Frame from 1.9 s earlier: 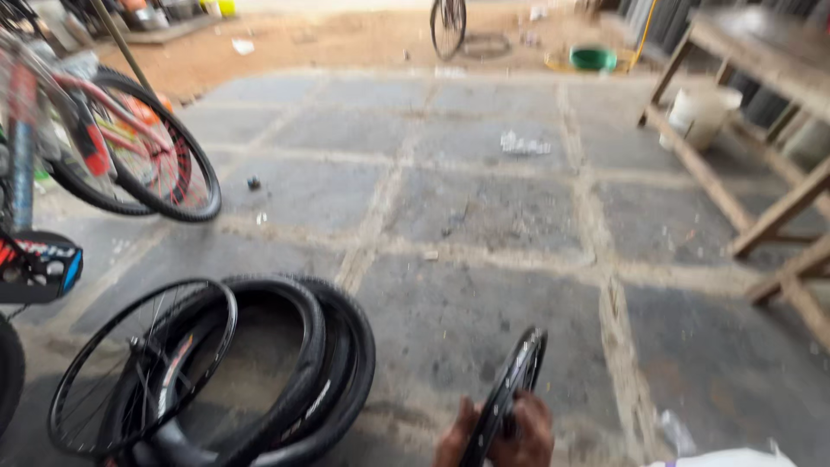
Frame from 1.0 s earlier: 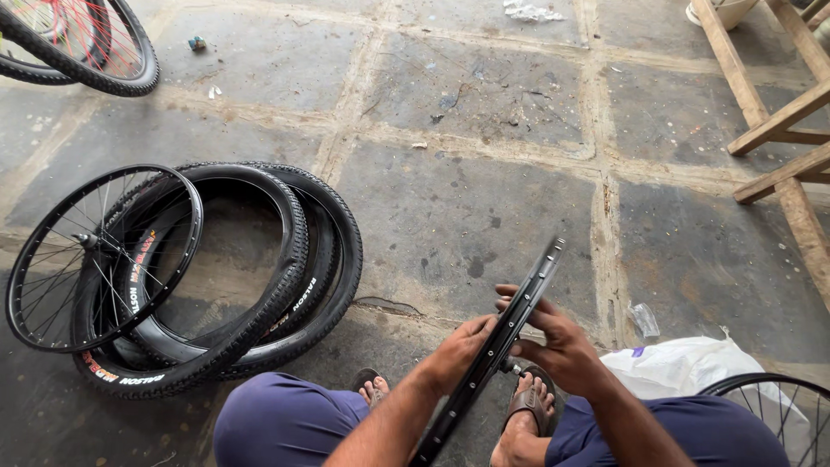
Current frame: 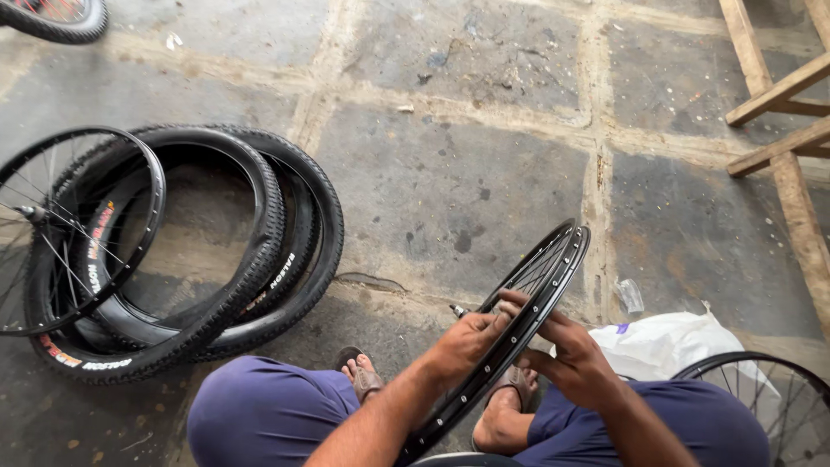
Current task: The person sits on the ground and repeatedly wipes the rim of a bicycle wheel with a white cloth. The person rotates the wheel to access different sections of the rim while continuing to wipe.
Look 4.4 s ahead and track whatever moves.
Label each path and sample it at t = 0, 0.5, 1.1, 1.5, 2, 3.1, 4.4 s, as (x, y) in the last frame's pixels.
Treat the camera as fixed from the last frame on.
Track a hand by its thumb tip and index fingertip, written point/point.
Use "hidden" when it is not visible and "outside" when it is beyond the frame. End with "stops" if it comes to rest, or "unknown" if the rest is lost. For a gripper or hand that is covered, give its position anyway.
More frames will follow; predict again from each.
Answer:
black spoked bicycle wheel: (495, 342) (497, 337) (491, 334) (488, 330) (489, 326) (486, 321) (499, 322)
left hand: (501, 318)/(520, 342) (456, 303)/(519, 339) (484, 328)/(512, 327) (485, 310)/(507, 318) (480, 332)/(489, 331) (487, 404)/(449, 316) (505, 406)/(466, 319)
right hand: (519, 358)/(507, 316) (491, 337)/(505, 325) (498, 343)/(502, 315) (495, 339)/(487, 302) (474, 325)/(500, 325) (492, 345)/(480, 311) (488, 329)/(510, 320)

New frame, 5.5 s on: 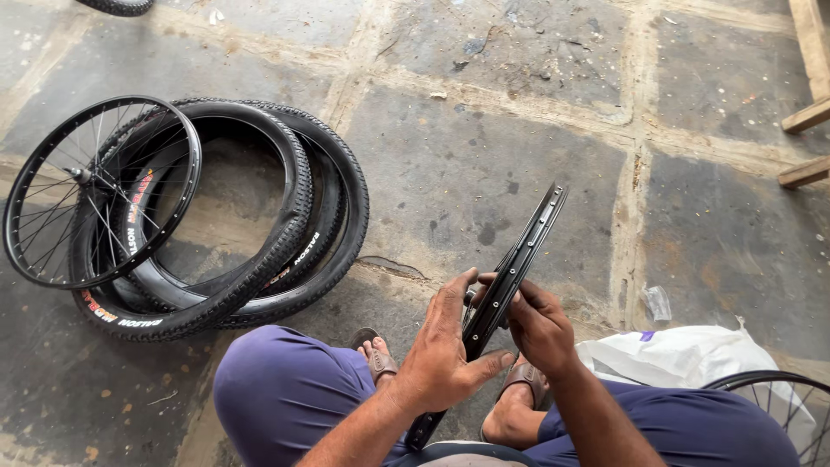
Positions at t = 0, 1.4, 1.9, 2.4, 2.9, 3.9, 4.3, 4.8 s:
black spoked bicycle wheel: (493, 315) (496, 308) (493, 309) (498, 306) (498, 309) (508, 312) (506, 310) (515, 313)
left hand: (507, 358)/(465, 271) (513, 361)/(469, 270) (508, 352)/(458, 269) (514, 352)/(463, 269) (516, 351)/(468, 270) (525, 369)/(484, 280) (521, 359)/(474, 273) (531, 372)/(490, 282)
right hand: (512, 297)/(490, 282) (491, 315)/(486, 289) (507, 322)/(489, 290) (502, 309)/(505, 295) (516, 317)/(504, 278) (538, 331)/(511, 299) (497, 323)/(508, 299) (505, 315)/(497, 291)

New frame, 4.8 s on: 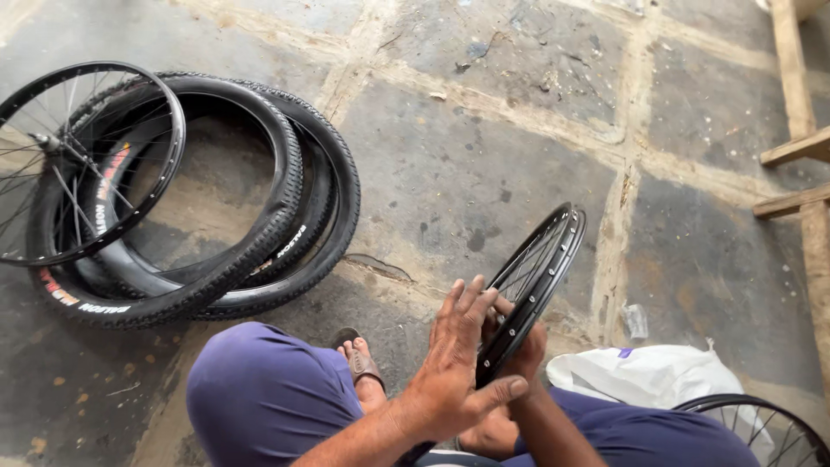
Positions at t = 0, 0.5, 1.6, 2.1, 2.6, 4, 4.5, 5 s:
black spoked bicycle wheel: (506, 324) (494, 321) (475, 322) (476, 319) (486, 309) (495, 320) stops
small metal spoke key: hidden hidden (511, 302) (500, 324) hidden hidden hidden hidden
left hand: (521, 387)/(484, 291) (510, 374)/(467, 282) (473, 371)/(472, 299) (490, 365)/(452, 281) (483, 351)/(470, 282) (513, 393)/(476, 293) (515, 394)/(481, 292) (510, 385)/(474, 286)
right hand: (493, 325)/(486, 300) (499, 339)/(488, 305) (516, 319)/(519, 304) (478, 322)/(490, 295) (504, 320)/(501, 305) (510, 340)/(493, 308) (487, 326)/(485, 298) (480, 319)/(481, 298)

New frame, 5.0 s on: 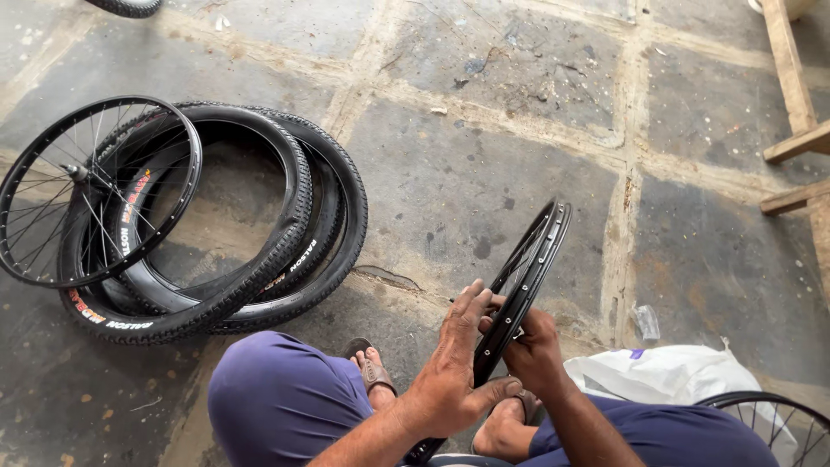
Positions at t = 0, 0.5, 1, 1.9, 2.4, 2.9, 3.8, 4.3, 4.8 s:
small metal spoke key: hidden hidden hidden hidden hidden hidden (517, 338) (549, 306) hidden
left hand: (517, 387)/(478, 291) (512, 381)/(473, 291) (507, 376)/(465, 289) (511, 378)/(466, 291) (510, 378)/(465, 292) (510, 380)/(464, 293) (512, 387)/(477, 302) (493, 411)/(485, 338) (491, 429)/(483, 352)
right hand: (487, 324)/(487, 304) (500, 336)/(507, 315) (515, 319)/(494, 302) (497, 325)/(500, 311) (507, 320)/(489, 296) (508, 322)/(497, 297) (494, 336)/(505, 323) (553, 326)/(556, 308) (543, 304)/(523, 287)

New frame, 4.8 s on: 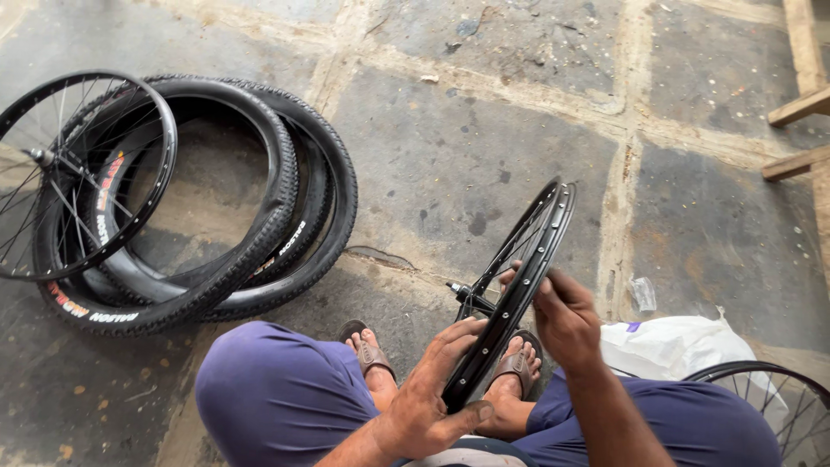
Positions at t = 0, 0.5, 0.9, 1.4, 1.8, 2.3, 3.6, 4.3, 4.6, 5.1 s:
black spoked bicycle wheel: (498, 309) (501, 309) (497, 307) (497, 311) (482, 305) (480, 297) (482, 305) (488, 304) (493, 303) (497, 305)
small metal spoke key: hidden hidden hidden (537, 297) (550, 264) (519, 279) hidden hidden (528, 299) hidden
left hand: (490, 412)/(481, 336) (492, 412)/(482, 336) (488, 410)/(477, 333) (471, 423)/(468, 352) (482, 364)/(474, 299) (469, 364)/(456, 274) (474, 373)/(452, 280) (477, 380)/(456, 284) (481, 376)/(460, 285) (481, 383)/(461, 291)
right hand: (541, 282)/(520, 265) (539, 290)/(516, 259) (534, 290)/(517, 264) (517, 290)/(529, 284) (551, 282)/(556, 267) (517, 301)/(521, 282) (514, 274)/(494, 258) (513, 310)/(489, 269) (488, 276)/(513, 290) (522, 309)/(508, 276)

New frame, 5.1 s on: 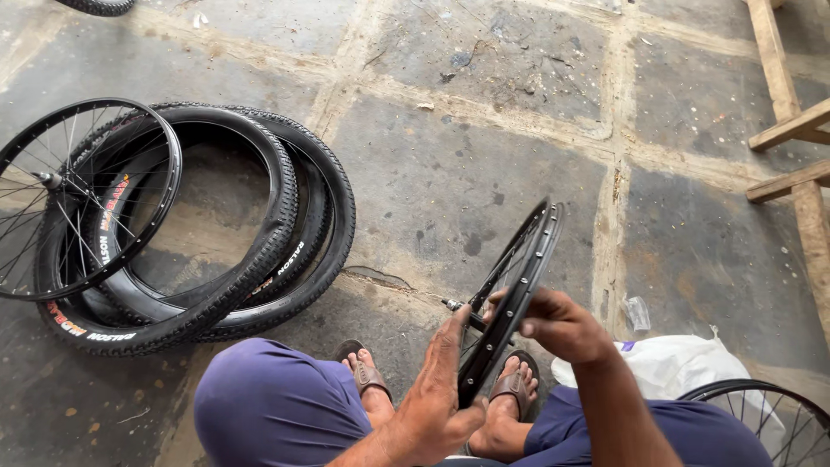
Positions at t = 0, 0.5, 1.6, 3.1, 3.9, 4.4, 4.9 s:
left hand: (475, 402)/(455, 310) (484, 400)/(459, 312) (475, 402)/(454, 314) (465, 416)/(455, 337) (474, 380)/(455, 287) (461, 338)/(467, 298) (487, 299)/(511, 315)
right hand: (514, 327)/(500, 296) (484, 301)/(492, 279) (519, 328)/(500, 294) (498, 319)/(501, 303) (498, 328)/(485, 290) (472, 319)/(495, 315) (501, 335)/(499, 299)

